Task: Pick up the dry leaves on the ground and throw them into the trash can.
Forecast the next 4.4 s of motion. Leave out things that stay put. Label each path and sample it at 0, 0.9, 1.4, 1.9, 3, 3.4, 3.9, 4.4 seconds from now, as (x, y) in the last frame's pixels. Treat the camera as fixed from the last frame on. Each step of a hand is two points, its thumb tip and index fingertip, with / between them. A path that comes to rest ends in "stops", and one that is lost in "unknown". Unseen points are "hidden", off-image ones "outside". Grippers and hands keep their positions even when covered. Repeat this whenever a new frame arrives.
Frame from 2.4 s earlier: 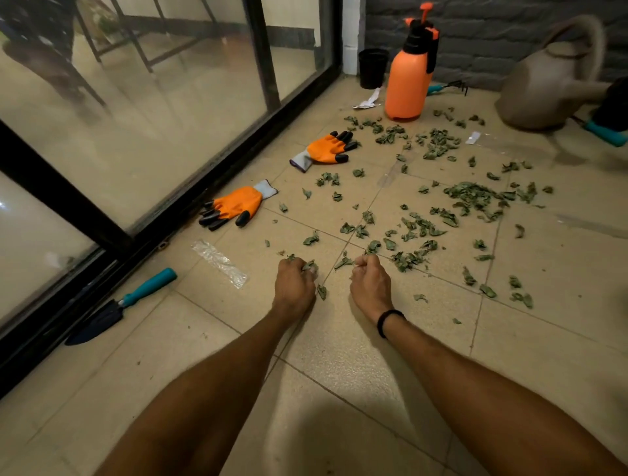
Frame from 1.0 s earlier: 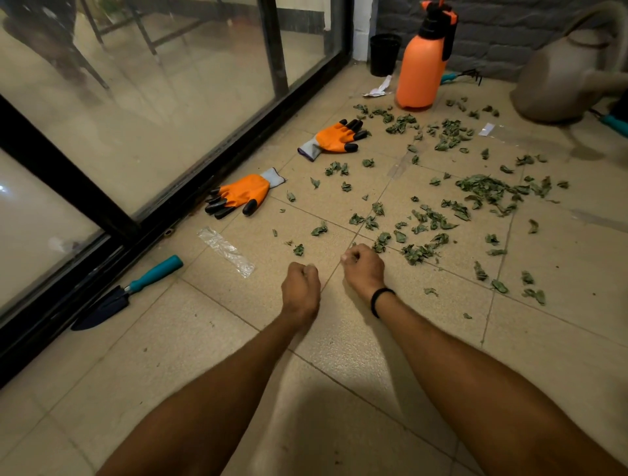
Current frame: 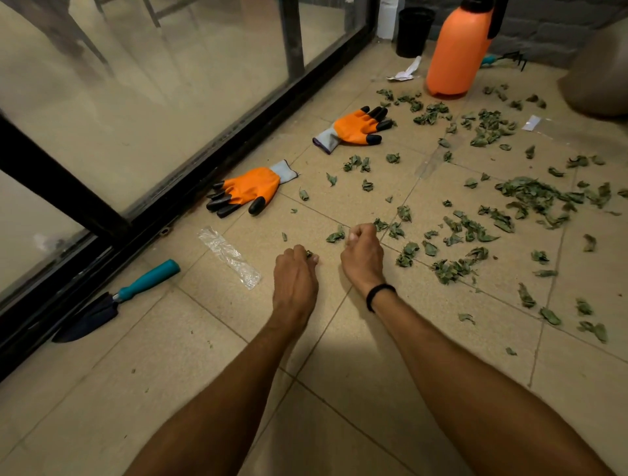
handful of dry green leaves: (310, 255) (288, 233) (285, 229) (285, 236) (278, 259) (274, 258) (257, 269) (309, 286)
handful of dry green leaves: hidden hidden hidden hidden (384, 253) (363, 271) (400, 258) (383, 246)
left hand: (313, 253)/(310, 260) (285, 236)/(282, 238) (280, 236)/(275, 220) (280, 237)/(284, 238) (282, 240)/(287, 256) (279, 239)/(292, 251) (256, 249)/(280, 270) (308, 283)/(301, 294)
right hand: (354, 235)/(353, 233) (301, 196)/(320, 186) (332, 184)/(330, 189) (309, 193)/(312, 202) (381, 235)/(379, 242) (361, 263)/(353, 255) (399, 259)/(402, 264) (378, 246)/(391, 249)

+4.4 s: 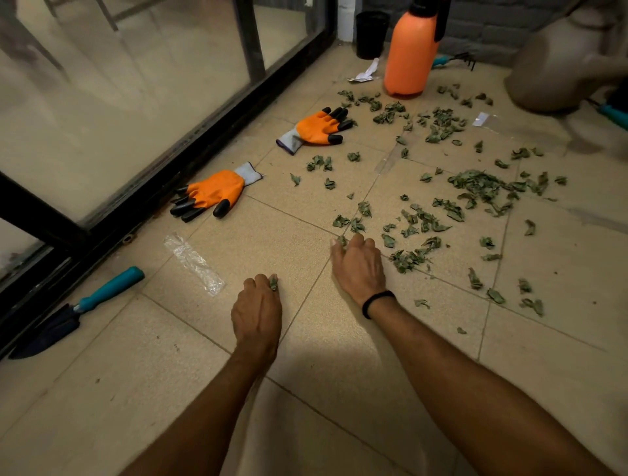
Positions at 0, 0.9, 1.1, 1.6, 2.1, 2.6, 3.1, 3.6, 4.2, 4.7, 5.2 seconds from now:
handful of dry green leaves: (274, 284) (332, 252) (345, 244) (360, 252) (375, 259) (392, 268) hidden hidden hidden (404, 285) (181, 303)
handful of dry green leaves: (342, 240) (410, 262) (402, 262) (423, 257) (414, 247) (471, 277) (508, 308) (541, 304) (536, 301) (531, 298) (294, 270)
left hand: (273, 280)/(267, 292) (352, 244)/(343, 238) (346, 246)/(342, 246) (357, 238)/(348, 242) (394, 270)/(384, 257) (399, 261)/(399, 266) (441, 305)/(425, 298) (472, 307)/(463, 304) (465, 336)/(460, 336) (415, 282)/(417, 300) (179, 289)/(165, 320)
right hand: (338, 241)/(352, 243) (401, 266)/(413, 269) (393, 266)/(409, 262) (416, 256)/(422, 261) (418, 252)/(416, 260) (467, 274)/(467, 303) (511, 310)/(512, 324) (541, 293)/(563, 299) (523, 276)/(526, 285) (511, 274)/(518, 280) (272, 255)/(284, 263)

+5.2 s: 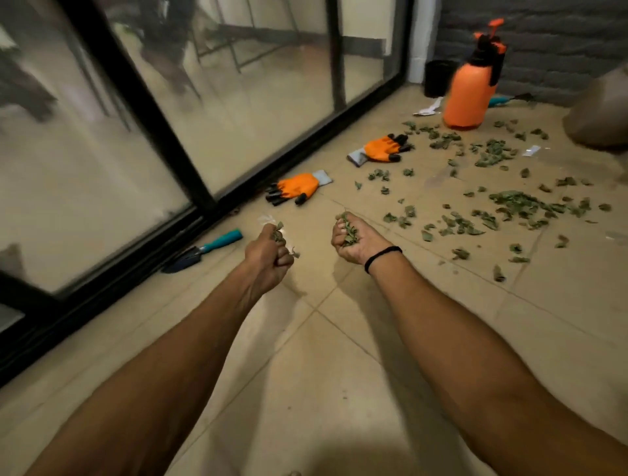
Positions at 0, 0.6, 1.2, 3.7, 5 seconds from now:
handful of dry green leaves: (280, 236) outside hidden hidden hidden
handful of dry green leaves: (349, 233) outside outside hidden hidden
left hand: (278, 229)/(271, 241) outside unknown
right hand: (336, 222)/(344, 225) outside outside outside (219, 153)/(214, 162)

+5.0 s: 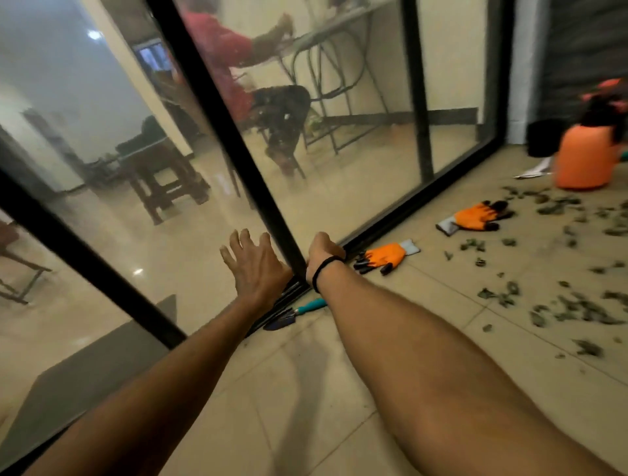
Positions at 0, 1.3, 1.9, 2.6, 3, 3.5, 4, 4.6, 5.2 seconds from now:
small bunch of dry green leaves: (486, 293) (486, 293) (486, 293) (486, 293) (490, 295) (485, 293) (519, 290) (528, 312) (568, 349)
small bunch of dry green leaves: (505, 300) (505, 300) (505, 300) (505, 300) (506, 299) (531, 299) (538, 312) (595, 345) outside
left hand: (279, 267)/(266, 240) (299, 368)/(290, 358) (302, 353)/(303, 352) (437, 306)/(443, 309) (482, 295)/(488, 292) (484, 288)/(487, 292) (505, 293)/(522, 272) (530, 310)/(535, 318) (565, 363)/(580, 355)
right hand: (315, 241)/(311, 246) (361, 327)/(361, 329) (401, 324)/(399, 329) (497, 330)/(493, 327) (516, 307)/(512, 297) (531, 297)/(529, 293) (523, 318)/(537, 296) (601, 348)/(593, 338) outside

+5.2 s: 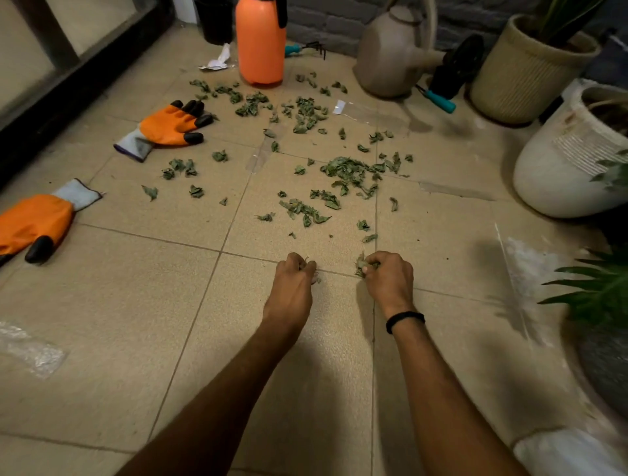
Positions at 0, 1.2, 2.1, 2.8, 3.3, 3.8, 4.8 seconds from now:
small bunch of dry green leaves: (364, 265) hidden (270, 286) (185, 300) (108, 313) hidden hidden
left hand: (305, 280)/(312, 264) outside (84, 362)/(101, 357) (91, 356)/(106, 359) outside unknown
right hand: (373, 268)/(366, 260) (284, 296)/(280, 283) (249, 290)/(280, 277) (267, 263)/(275, 259) (96, 321)/(79, 297) unknown

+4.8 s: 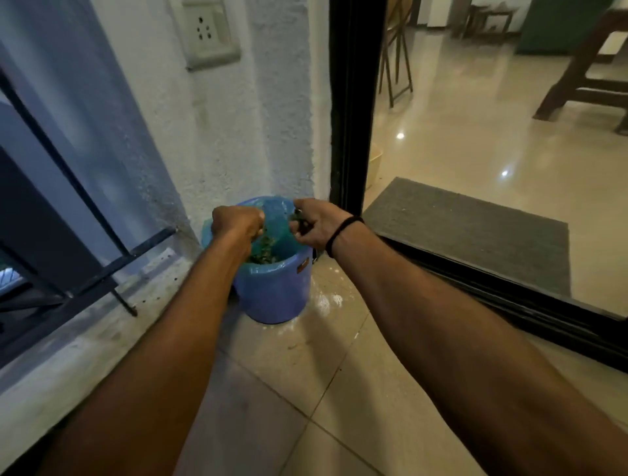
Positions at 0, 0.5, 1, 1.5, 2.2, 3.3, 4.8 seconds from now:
left hand: (264, 218)/(257, 219) (258, 198)/(256, 205) (445, 197)/(443, 205) outside unknown
right hand: (296, 205)/(291, 210) (288, 199)/(280, 205) (496, 197)/(495, 197) outside unknown

